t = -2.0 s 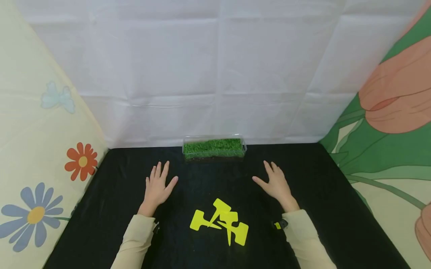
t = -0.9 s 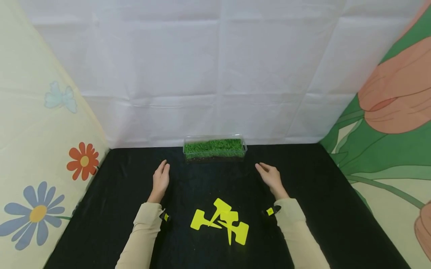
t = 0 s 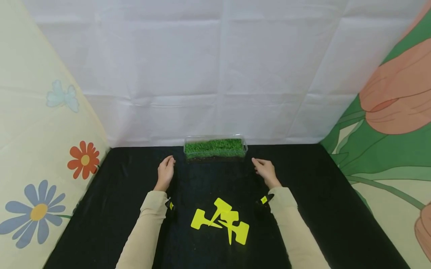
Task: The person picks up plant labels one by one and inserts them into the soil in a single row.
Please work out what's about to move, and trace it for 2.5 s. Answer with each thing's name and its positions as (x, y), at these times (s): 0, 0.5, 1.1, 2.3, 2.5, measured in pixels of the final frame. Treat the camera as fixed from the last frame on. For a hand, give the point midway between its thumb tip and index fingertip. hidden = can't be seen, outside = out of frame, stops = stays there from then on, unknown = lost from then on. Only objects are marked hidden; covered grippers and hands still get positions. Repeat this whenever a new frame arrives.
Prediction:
left hand: (180, 157) (183, 153) (189, 149) (194, 151) (194, 151)
right hand: (263, 159) (262, 156) (260, 153) (256, 148) (256, 148)

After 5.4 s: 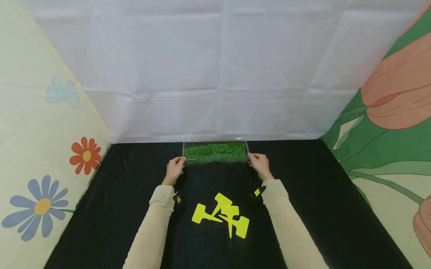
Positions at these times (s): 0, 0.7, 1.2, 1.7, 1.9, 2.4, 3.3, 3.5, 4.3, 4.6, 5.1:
left hand: (193, 157) (193, 159) (193, 159) (192, 160) (193, 160) (192, 159) (192, 162) (192, 162) (192, 166) stops
right hand: (258, 154) (258, 156) (258, 156) (258, 157) (258, 156) (258, 157) (259, 160) stops

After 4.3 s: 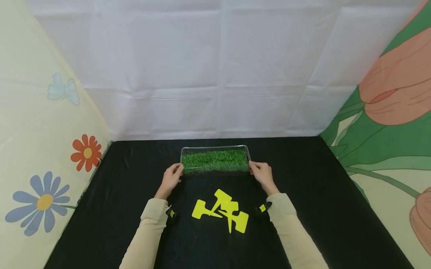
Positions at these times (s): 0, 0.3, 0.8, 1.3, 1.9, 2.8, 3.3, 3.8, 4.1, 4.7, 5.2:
clear planter box with grass: (215, 160) (215, 160) (215, 161) (215, 163) (215, 166) stops
left hand: (191, 165) (191, 165) (191, 166) (191, 169) (191, 171) (190, 177) (190, 186) (189, 198) (192, 203) (191, 203) (188, 204)
right hand: (258, 163) (258, 163) (259, 162) (259, 165) (260, 168) (261, 171) (263, 181) (270, 194) (269, 199) (251, 202) (236, 197)

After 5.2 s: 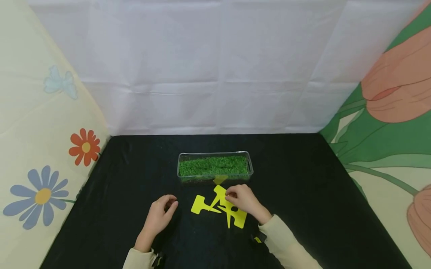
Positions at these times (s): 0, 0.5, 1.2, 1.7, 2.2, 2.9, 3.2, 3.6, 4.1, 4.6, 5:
yellow T-shaped plant label: (201, 205) (201, 205) (201, 205) (201, 205) (200, 205) (201, 205) (201, 206) (200, 204) (197, 196) (198, 188) (199, 185)
right hand: (234, 197) (220, 196) (209, 194) (206, 197) (206, 198) (208, 199) (207, 198) (206, 195) (206, 189) (209, 183) (211, 179)

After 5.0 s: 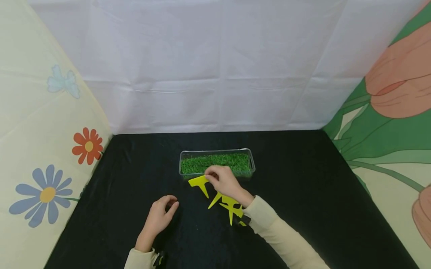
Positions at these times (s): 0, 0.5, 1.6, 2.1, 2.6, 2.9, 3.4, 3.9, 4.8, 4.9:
yellow T-shaped plant label: (201, 183) (204, 179) (211, 180) stops
left hand: (187, 203) (187, 202) (194, 190) (200, 181) (209, 178) (211, 178) (213, 180) (214, 181) (211, 179) (211, 179)
right hand: (213, 177) (220, 175) (227, 177) (228, 177) (227, 177) (227, 177) (228, 178) (228, 178) (241, 183) (245, 184)

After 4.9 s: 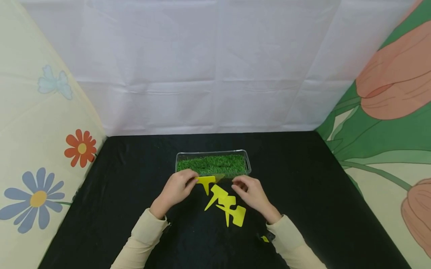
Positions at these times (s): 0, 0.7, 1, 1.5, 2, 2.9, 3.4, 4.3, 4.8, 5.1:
yellow T-shaped plant label: (205, 182) (202, 182) (201, 180) (193, 168) (186, 158) (185, 157) (186, 157) (186, 158) (189, 160) (188, 160)
left hand: (207, 180) (203, 181) (201, 179) (193, 168) (187, 158) (187, 155) (188, 156) (188, 157) (191, 159) (191, 159)
right hand: (241, 185) (262, 196) (264, 198) (265, 199) (267, 199) stops

